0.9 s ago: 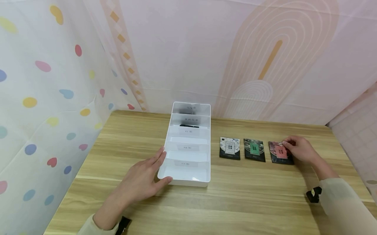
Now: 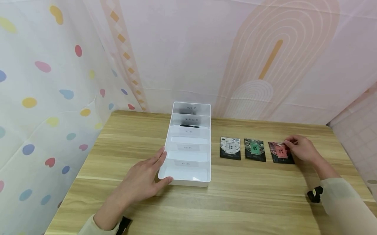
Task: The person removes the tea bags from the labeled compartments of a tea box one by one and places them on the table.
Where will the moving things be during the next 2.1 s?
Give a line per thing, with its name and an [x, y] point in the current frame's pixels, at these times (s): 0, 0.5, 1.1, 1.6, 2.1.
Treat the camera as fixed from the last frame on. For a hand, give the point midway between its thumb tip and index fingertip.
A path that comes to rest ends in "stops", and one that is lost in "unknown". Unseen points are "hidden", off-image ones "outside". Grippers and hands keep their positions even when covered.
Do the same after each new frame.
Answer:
right hand: [274, 141] [274, 137] [265, 131] [249, 128] unknown

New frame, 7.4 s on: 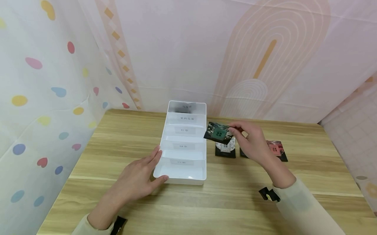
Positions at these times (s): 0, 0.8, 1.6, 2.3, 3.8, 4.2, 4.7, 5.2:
teal and black tea bag: [219, 133] [226, 149] [227, 166] [226, 172] stops
right hand: [220, 128] [227, 144] [224, 159] [224, 164] [223, 163] [222, 162] [224, 160] [220, 144]

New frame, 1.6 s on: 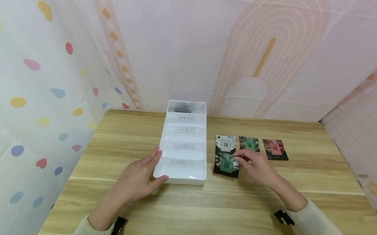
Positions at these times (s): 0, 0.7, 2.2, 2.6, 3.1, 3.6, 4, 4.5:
right hand: [225, 158] [224, 164] [223, 162] [223, 162] [224, 159] [221, 143] [211, 132] unknown

